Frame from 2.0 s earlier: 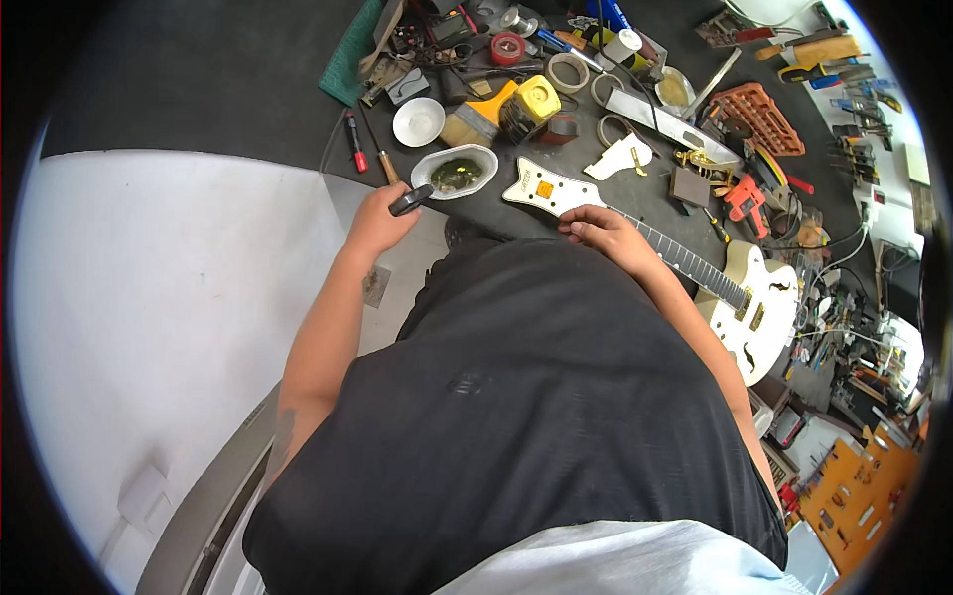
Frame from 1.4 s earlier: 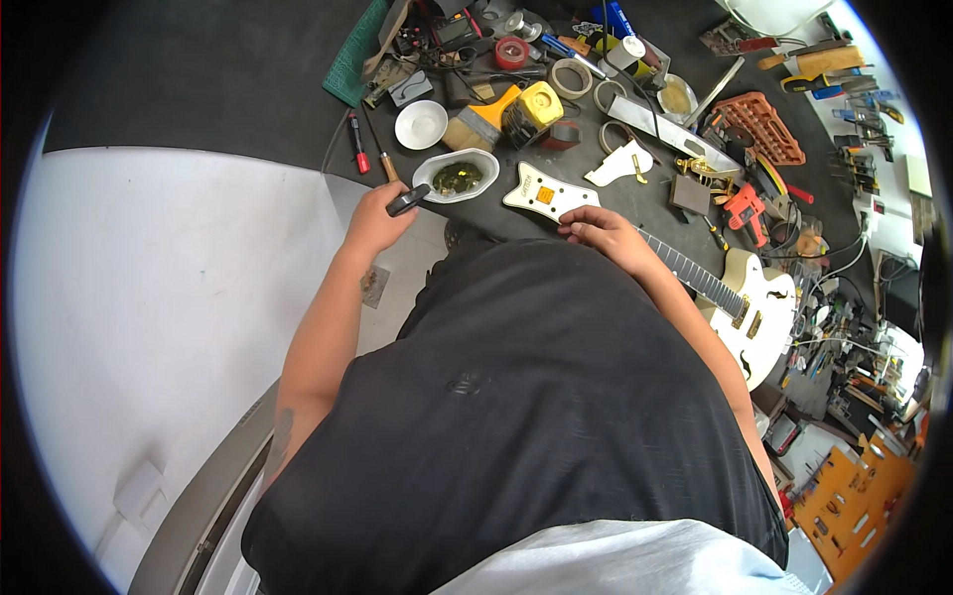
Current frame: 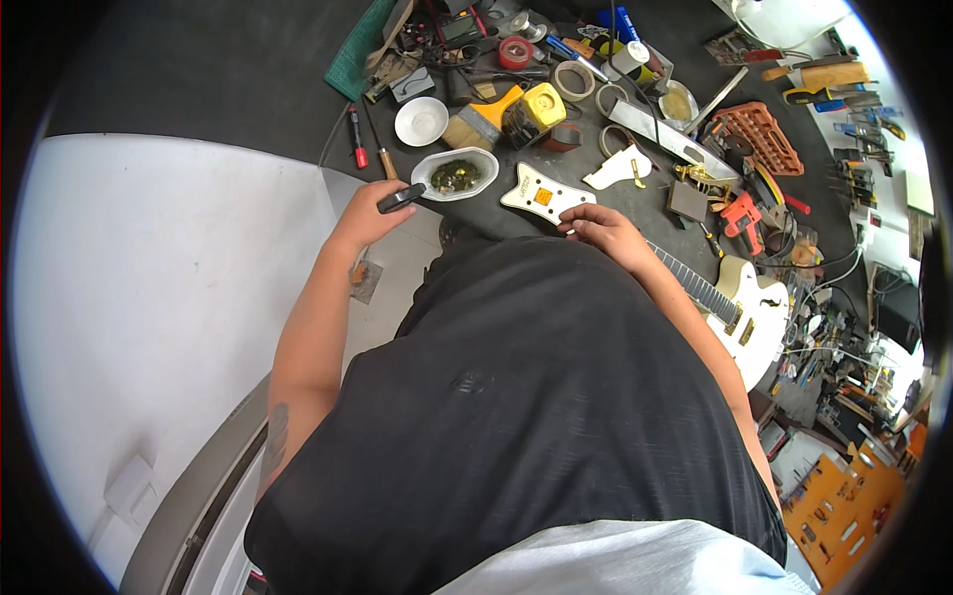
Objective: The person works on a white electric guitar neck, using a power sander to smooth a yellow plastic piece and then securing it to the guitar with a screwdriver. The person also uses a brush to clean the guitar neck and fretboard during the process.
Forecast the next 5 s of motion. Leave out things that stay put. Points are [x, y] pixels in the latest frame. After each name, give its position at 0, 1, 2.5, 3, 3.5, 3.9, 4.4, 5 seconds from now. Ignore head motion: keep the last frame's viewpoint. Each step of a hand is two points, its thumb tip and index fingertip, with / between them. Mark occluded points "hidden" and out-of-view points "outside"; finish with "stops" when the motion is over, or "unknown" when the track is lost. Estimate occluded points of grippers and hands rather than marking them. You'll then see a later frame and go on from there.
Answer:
left hand: [413, 209]/[404, 198] [412, 208]/[405, 195] [416, 210]/[405, 198] [418, 206]/[407, 195] [421, 205]/[411, 193] [404, 213]/[402, 190] [415, 220]/[416, 206] [420, 221]/[418, 213]

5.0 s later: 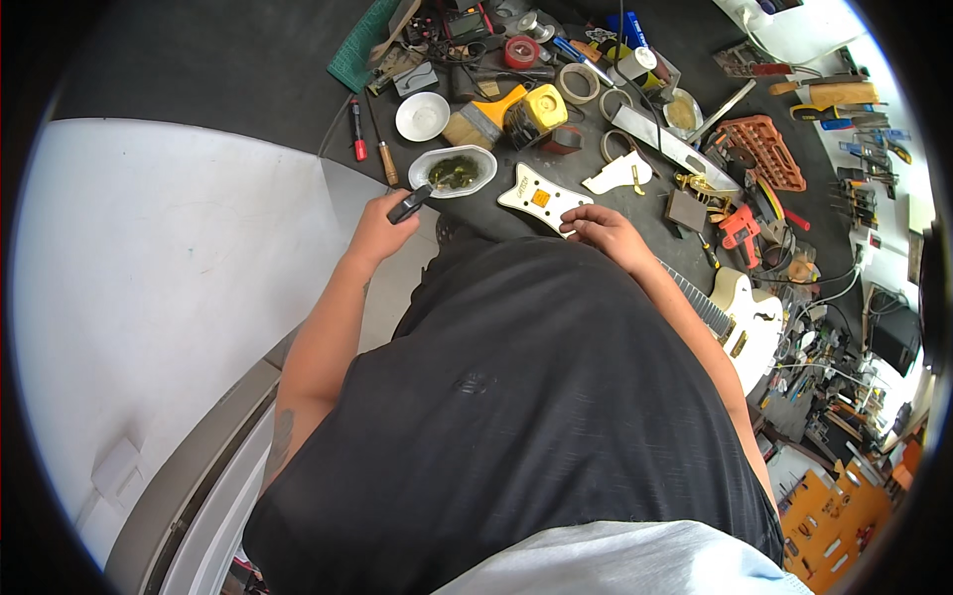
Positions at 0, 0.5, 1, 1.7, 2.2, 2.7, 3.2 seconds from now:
red spray bottle with black trigger: [408, 205] [408, 203] [407, 203] [407, 203] [409, 202] [398, 209] [506, 44]
left hand: [416, 217]/[414, 208] [414, 215]/[411, 207] [417, 212]/[413, 202] [415, 212]/[411, 208] [418, 210]/[411, 206] [412, 217]/[404, 199] [478, 34]/outside

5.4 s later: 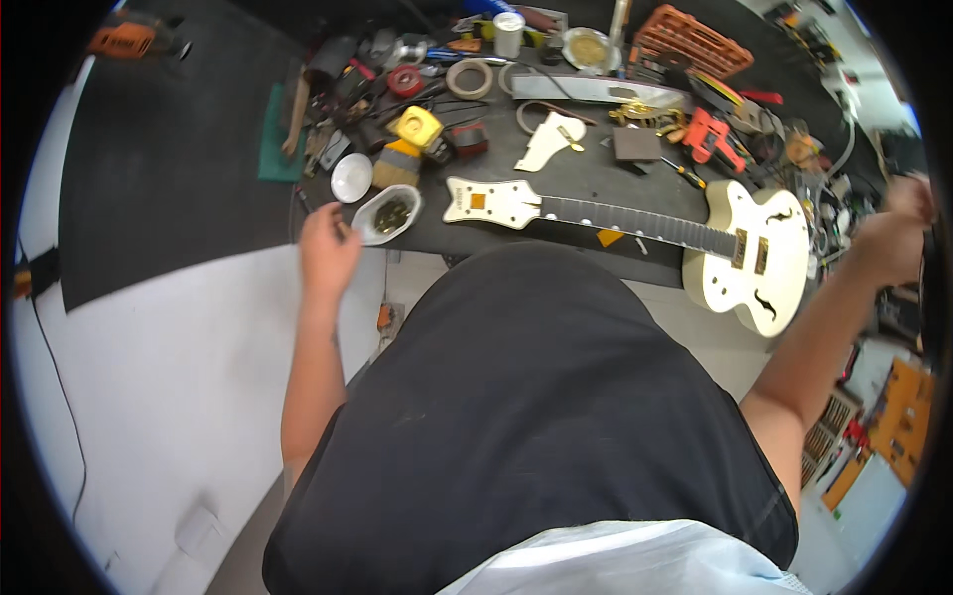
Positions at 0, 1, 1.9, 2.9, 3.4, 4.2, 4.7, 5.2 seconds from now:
left hand: [364, 228]/[343, 197] [403, 241]/[381, 207] [398, 241]/[378, 209] [399, 243]/[381, 209] [396, 246]/[385, 201] [381, 242]/[375, 249] [382, 241]/[375, 245] [385, 232]/[381, 236]

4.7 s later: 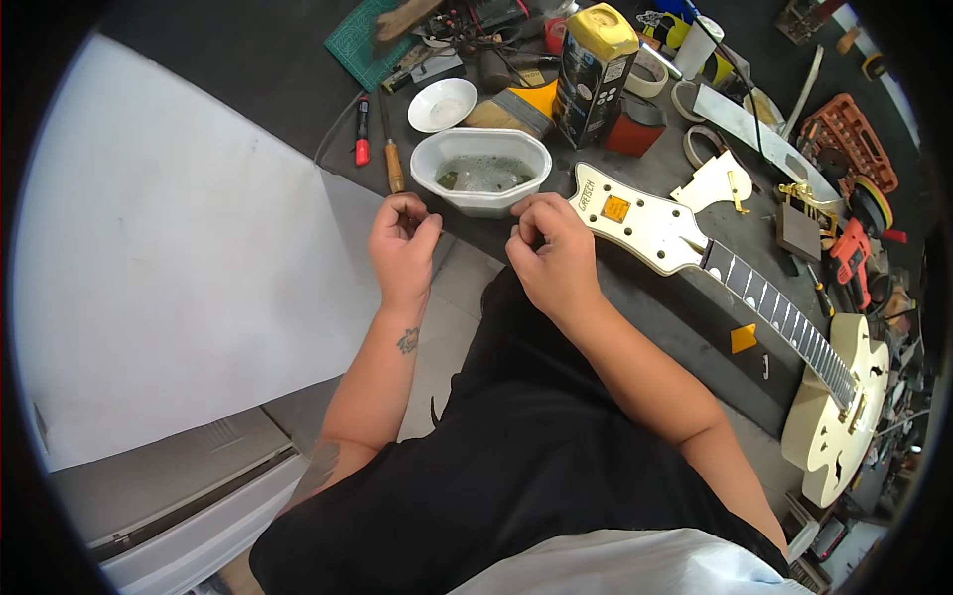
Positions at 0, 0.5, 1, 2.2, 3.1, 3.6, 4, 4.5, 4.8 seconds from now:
left hand: [435, 213]/[422, 212] [447, 203]/[437, 206] [446, 212]/[439, 207] [486, 216]/[461, 150] [484, 213]/[460, 151] [482, 210]/[461, 154] [486, 211]/[458, 153] [503, 226]/[460, 180] [499, 231]/[457, 183]
right hand: [513, 237]/[530, 236] [527, 229]/[543, 234] [525, 240]/[535, 243] [556, 178]/[577, 137] [562, 163]/[565, 136] [569, 160]/[561, 133] [546, 172]/[551, 142] [537, 228]/[551, 229] [527, 242]/[544, 249]

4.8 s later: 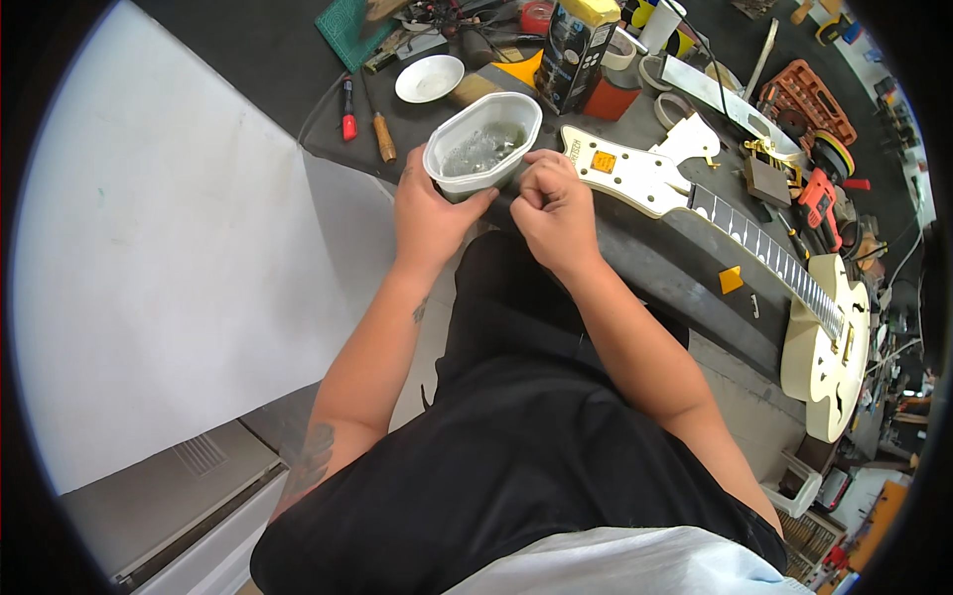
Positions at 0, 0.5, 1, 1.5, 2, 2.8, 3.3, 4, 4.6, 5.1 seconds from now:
clear plastic tub of small parts: [482, 144] [486, 144] [486, 145] [488, 146] [481, 140] [385, 144] [344, 81] [358, 60] stops
small yellow plastic piece: [730, 278] [730, 278] [730, 278] [730, 278] [730, 278] [730, 278] [730, 278] [730, 278] [728, 276] [649, 292]
left hand: [493, 190]/[450, 147] [497, 192]/[452, 149] [498, 192]/[452, 148] [498, 192]/[449, 145] [490, 186]/[438, 132] [415, 171]/[361, 145] [373, 99]/[323, 93] [376, 139]/[343, 126] [468, 328]/[447, 322] [629, 299]/[633, 278]
right hand: [522, 197]/[541, 202] [522, 207]/[534, 206] [523, 200]/[526, 192] [525, 194]/[533, 174] [531, 201]/[538, 185] [523, 205]/[530, 191] [518, 206]/[523, 194] [539, 254]/[546, 242] [711, 285]/[742, 271] [641, 307]/[669, 285]

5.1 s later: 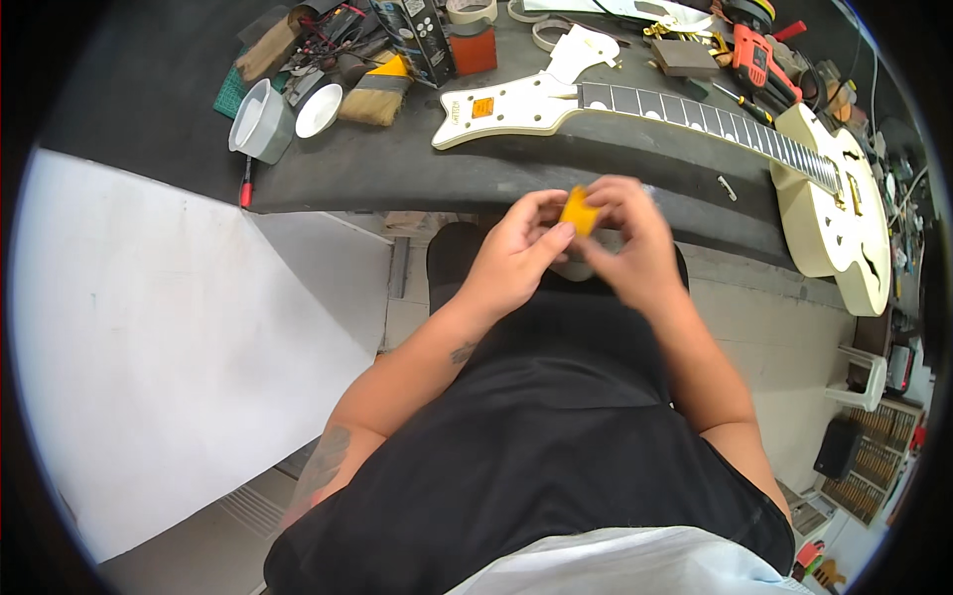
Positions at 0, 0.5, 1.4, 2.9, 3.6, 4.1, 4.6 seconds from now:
small yellow plastic piece: [579, 213] [545, 246] [551, 233] [489, 196] [479, 191] [472, 204] [465, 217]
orange power sander with yellow pad: [752, 48] [752, 48] [752, 48] hidden [609, 255] [601, 262] [605, 252]
left hand: [560, 228]/[563, 206] [536, 238]/[542, 224] [529, 232]/[541, 221] [464, 194]/[485, 159] [460, 214]/[474, 185] [456, 226]/[473, 200] [455, 232]/[471, 187]
right hand: [584, 233]/[599, 197] [583, 213]/[585, 212] [563, 210]/[559, 217] unknown

